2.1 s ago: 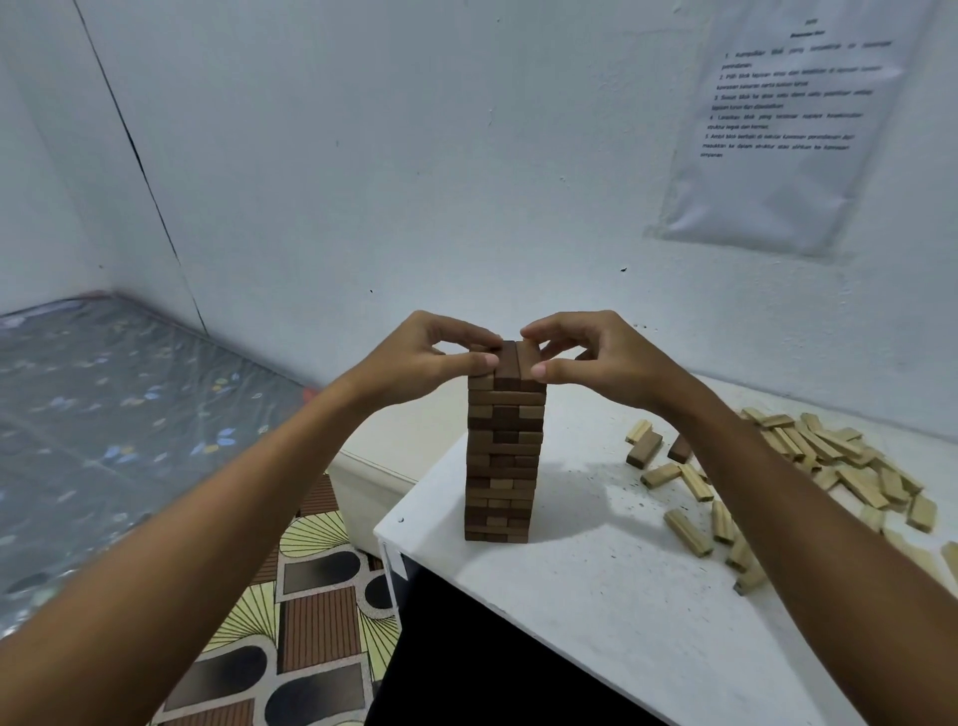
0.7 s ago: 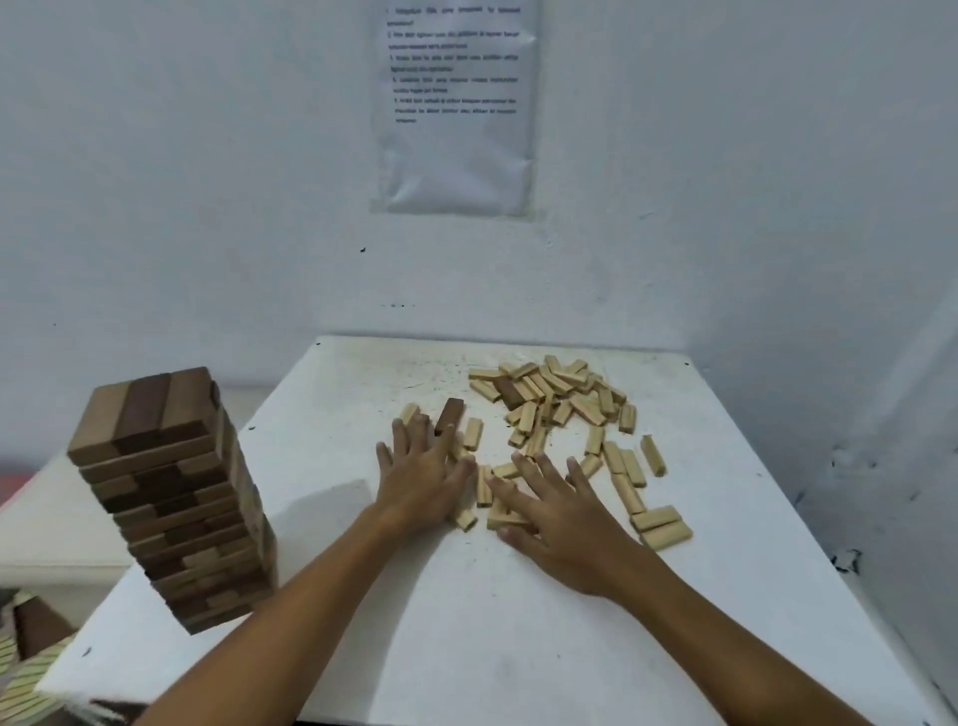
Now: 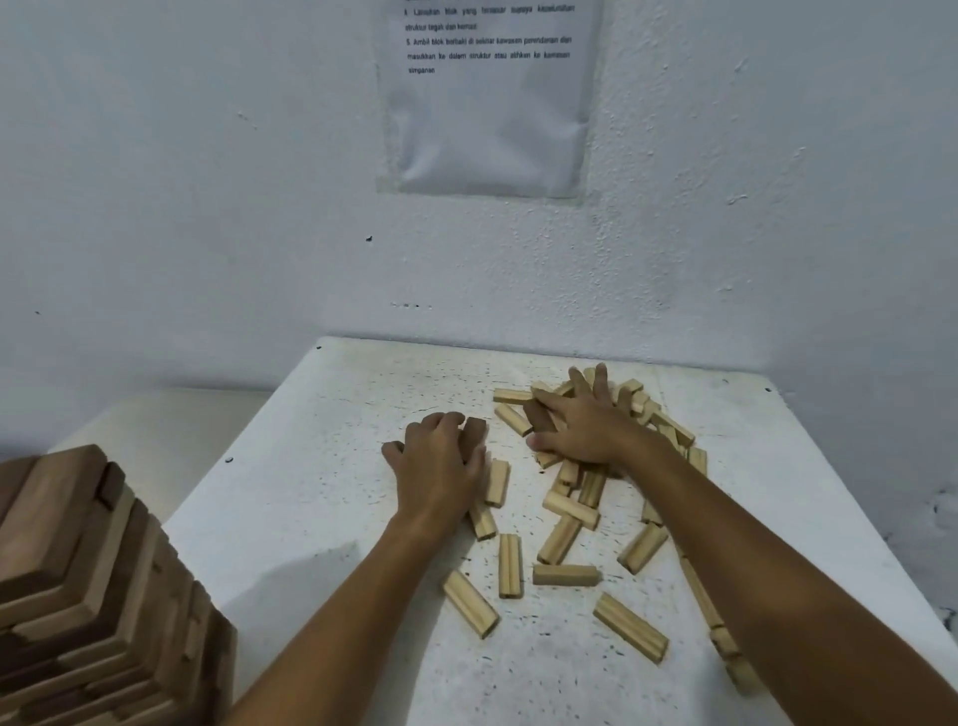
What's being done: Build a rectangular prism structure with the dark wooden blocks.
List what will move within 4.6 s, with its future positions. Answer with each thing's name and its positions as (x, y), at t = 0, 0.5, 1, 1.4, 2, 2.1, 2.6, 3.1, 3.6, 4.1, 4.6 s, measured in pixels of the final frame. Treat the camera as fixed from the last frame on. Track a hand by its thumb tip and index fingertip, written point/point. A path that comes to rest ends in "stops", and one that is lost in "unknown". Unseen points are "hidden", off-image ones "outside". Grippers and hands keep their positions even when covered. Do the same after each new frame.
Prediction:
medium brown wooden block: hidden (462, 437) (457, 629) outside outside outside outside outside outside outside outside
reddish dark wooden block: (473, 437) (482, 439) (491, 628) outside outside outside outside outside outside outside outside
dark brown wooden block: (539, 418) (539, 426) (548, 632) outside outside outside outside outside outside outside outside
left hand: (478, 437)/(463, 416) (489, 448)/(466, 409) (496, 654)/(487, 598) outside outside/(446, 698) outside/(455, 706) outside/(483, 688) (410, 693)/(435, 629) (328, 686)/(387, 612) outside/(440, 688) outside/(433, 677)
right hand: (527, 439)/(535, 384) (514, 453)/(540, 390) (518, 700)/(536, 558) outside/(493, 674) outside/(437, 708) outside/(462, 691) outside (570, 705)/(532, 624) (536, 724)/(524, 601) outside/(467, 667) outside/(477, 654)

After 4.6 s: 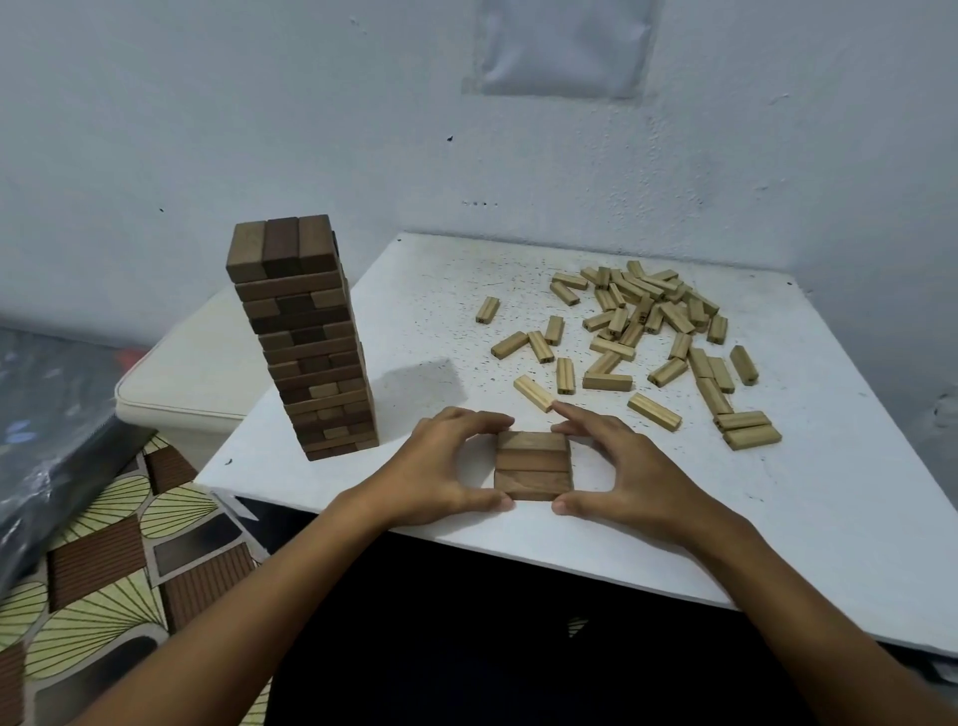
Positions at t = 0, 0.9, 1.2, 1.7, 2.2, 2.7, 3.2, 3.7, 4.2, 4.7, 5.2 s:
medium brown wooden block: (531, 442) (540, 441) (564, 334) (404, 147) (264, 184) (281, 207) stops
reddish dark wooden block: (533, 461) (542, 459) (564, 352) (402, 167) (264, 196) (280, 218) stops
dark brown wooden block: (533, 484) (542, 481) (562, 374) (401, 192) (268, 217) (283, 236) stops
left hand: (514, 500)/(515, 420) (520, 496)/(522, 415) (534, 385)/(540, 309) (372, 191)/(381, 117) (222, 222)/(229, 166) (238, 241)/(250, 200) (198, 158)/(225, 160) (150, 151)/(253, 184) (174, 163)/(262, 194) (128, 174)/(190, 187) (171, 229)/(291, 242)
right hand: (550, 508)/(548, 399) (558, 503)/(554, 418) (585, 401)/(590, 307) (429, 218)/(437, 112) (294, 228)/(275, 144) (301, 242)/(289, 170) (282, 146)/(308, 143) (345, 144)/(291, 187) (334, 153)/(271, 222) (359, 150)/(347, 182) (336, 169)/(271, 231)

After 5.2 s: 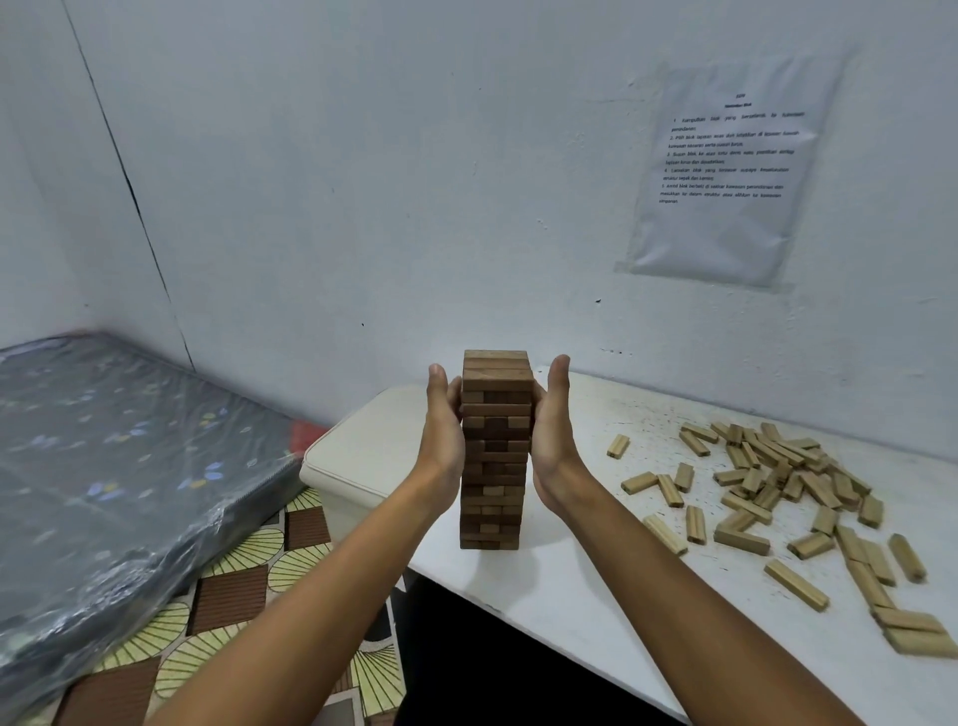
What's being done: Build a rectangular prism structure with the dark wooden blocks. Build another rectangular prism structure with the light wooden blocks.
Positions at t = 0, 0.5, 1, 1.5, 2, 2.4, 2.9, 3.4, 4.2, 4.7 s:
light wooden block: hidden hidden hidden hidden hidden hidden hidden hidden (748, 598) (725, 616)
pile of light wooden blocks: (778, 472) (778, 472) (778, 472) (778, 472) (796, 468) (767, 478) (744, 487) (749, 481) (747, 499) (747, 499)
left hand: (434, 363)/(493, 377) (442, 356)/(464, 364) (442, 509)/(441, 512) (694, 642)/(677, 566) (724, 516)/(654, 449) (715, 441)/(674, 418) (736, 464)/(711, 435) (760, 561)/(752, 513) (714, 647)/(701, 609) (701, 659)/(695, 628)
right hand: (558, 347)/(485, 370) (556, 350)/(508, 367) (595, 447)/(614, 430) (734, 602)/(774, 550) (824, 548)/(882, 515) (792, 450)/(814, 444) (754, 458)/(751, 444) (765, 495)/(756, 487) (750, 604)/(740, 597) (741, 559)/(729, 557)

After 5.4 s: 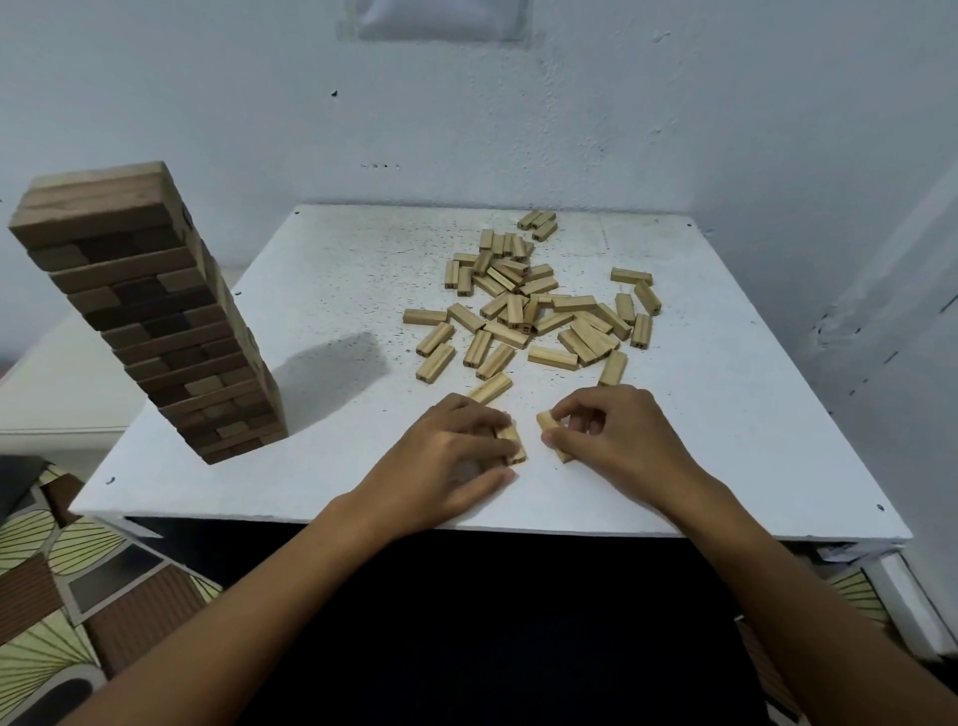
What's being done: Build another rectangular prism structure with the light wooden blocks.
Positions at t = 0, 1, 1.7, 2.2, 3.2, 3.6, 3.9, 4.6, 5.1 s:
light wooden block: (510, 440) (513, 460) (513, 464) stops
light wooden block: (555, 436) (533, 459) (534, 462) stops
light wooden block: (489, 389) (489, 389) (489, 389) (493, 388) (542, 365) (551, 375) (549, 396) (561, 388) (625, 400)
light wooden block: (552, 358) (552, 358) (552, 358) (552, 358) (574, 399) (575, 405) (575, 404) (575, 395) (625, 413)
light wooden block: (612, 370) (612, 370) (612, 370) (610, 375) (611, 382) (593, 406) (593, 409) (586, 406) (627, 430)
left hand: (517, 469)/(520, 448) (517, 494)/(514, 401) (519, 492)/(516, 404) (495, 413)/(489, 403) (555, 390)/(551, 379) (565, 399)/(559, 386) (562, 422)/(569, 367) (586, 424)/(582, 367) (612, 438)/(644, 365)
right hand: (541, 431)/(545, 416) (521, 482)/(511, 413) (523, 486)/(511, 417) (571, 393)/(571, 357) (602, 388)/(599, 370) (581, 423)/(576, 393) (568, 429)/(569, 382) (590, 410)/(588, 396) (622, 445)/(637, 433)

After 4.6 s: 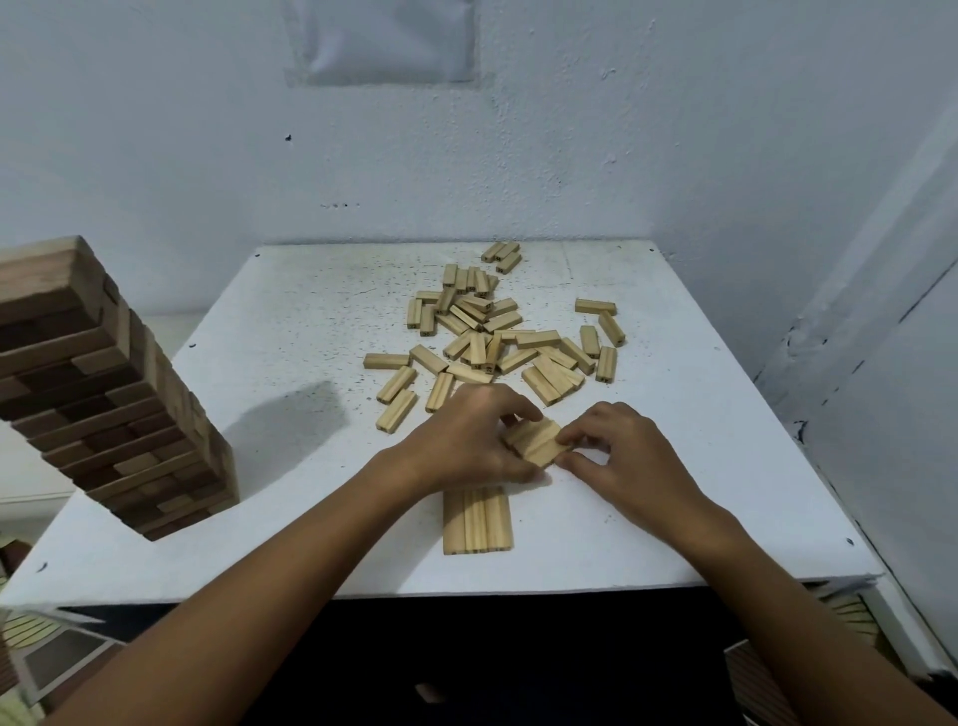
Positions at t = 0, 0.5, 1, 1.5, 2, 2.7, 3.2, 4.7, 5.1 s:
light wooden block: (524, 433) (588, 443) (640, 468) (636, 467) (637, 469) (631, 463) (630, 463) (470, 494) (469, 498)
light wooden block: (537, 442) (588, 459) (637, 483) (636, 484) (635, 485) (629, 479) (629, 478) (471, 512) (471, 515)
light wooden block: (549, 452) (591, 476) (634, 501) (635, 503) (636, 505) (628, 497) (627, 497) (473, 532) (476, 537)
left hand: (551, 471)/(545, 409) (578, 483)/(606, 404) (635, 451)/(628, 390) (570, 403)/(583, 376) (576, 403)/(600, 383) (615, 517)/(622, 416) (610, 503)/(617, 417) (454, 546)/(463, 466) (467, 534)/(460, 451)
right hand: (556, 453)/(553, 438) (589, 489)/(602, 477) (652, 454)/(662, 415) (765, 449)/(724, 379) (715, 432)/(704, 387) (641, 526)/(665, 395) (640, 513)/(667, 394) (487, 544)/(481, 423) (487, 528)/(484, 416)

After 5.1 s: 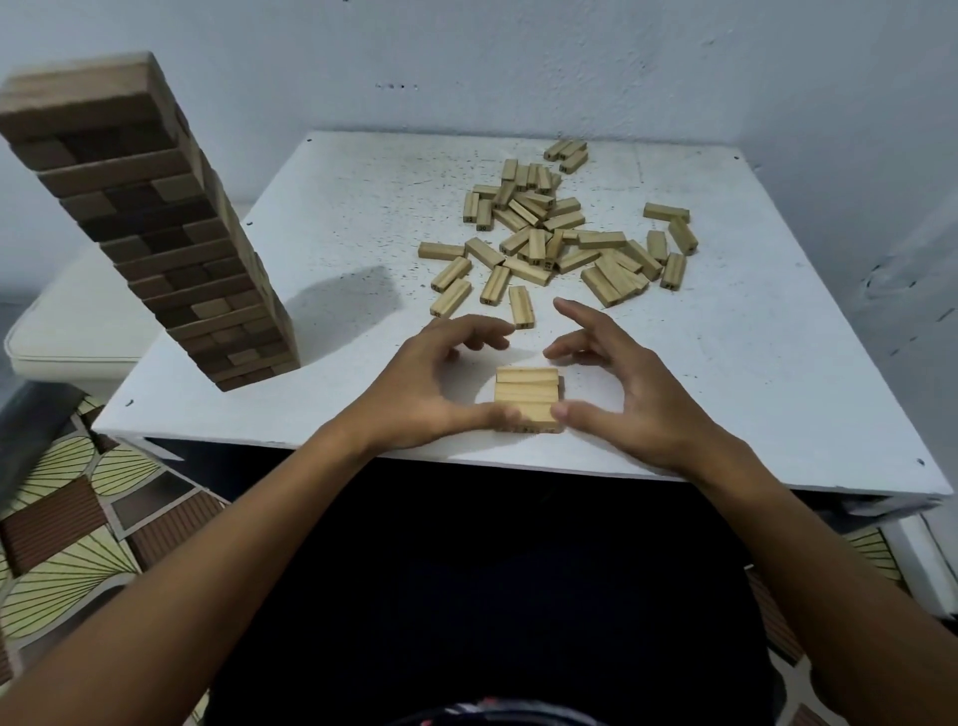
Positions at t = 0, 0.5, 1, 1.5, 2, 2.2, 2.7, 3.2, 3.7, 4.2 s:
light wooden block: (451, 298) (451, 298) (451, 298) (451, 298) (451, 298) (451, 298) (451, 298) (447, 303) (458, 301) (474, 313)
light wooden block: (495, 284) (495, 284) (495, 284) (495, 284) (495, 284) (495, 284) (495, 284) (495, 284) (495, 284) (494, 305)
left hand: (523, 406)/(519, 332) (445, 300)/(475, 274) (468, 305)/(489, 281) (511, 427)/(512, 332) (519, 435)/(522, 323) (520, 434)/(525, 328) (526, 434)/(527, 335) (474, 323)/(467, 299) (463, 320)/(466, 320) (498, 329)/(502, 276)
right hand: (543, 404)/(549, 297) (613, 318)/(603, 262) (593, 310)/(598, 272) (552, 425)/(563, 292) (544, 443)/(557, 290) (542, 438)/(556, 290) (541, 433)/(552, 292) (553, 334)/(549, 278) (496, 324)/(483, 279) (516, 328)/(499, 279)

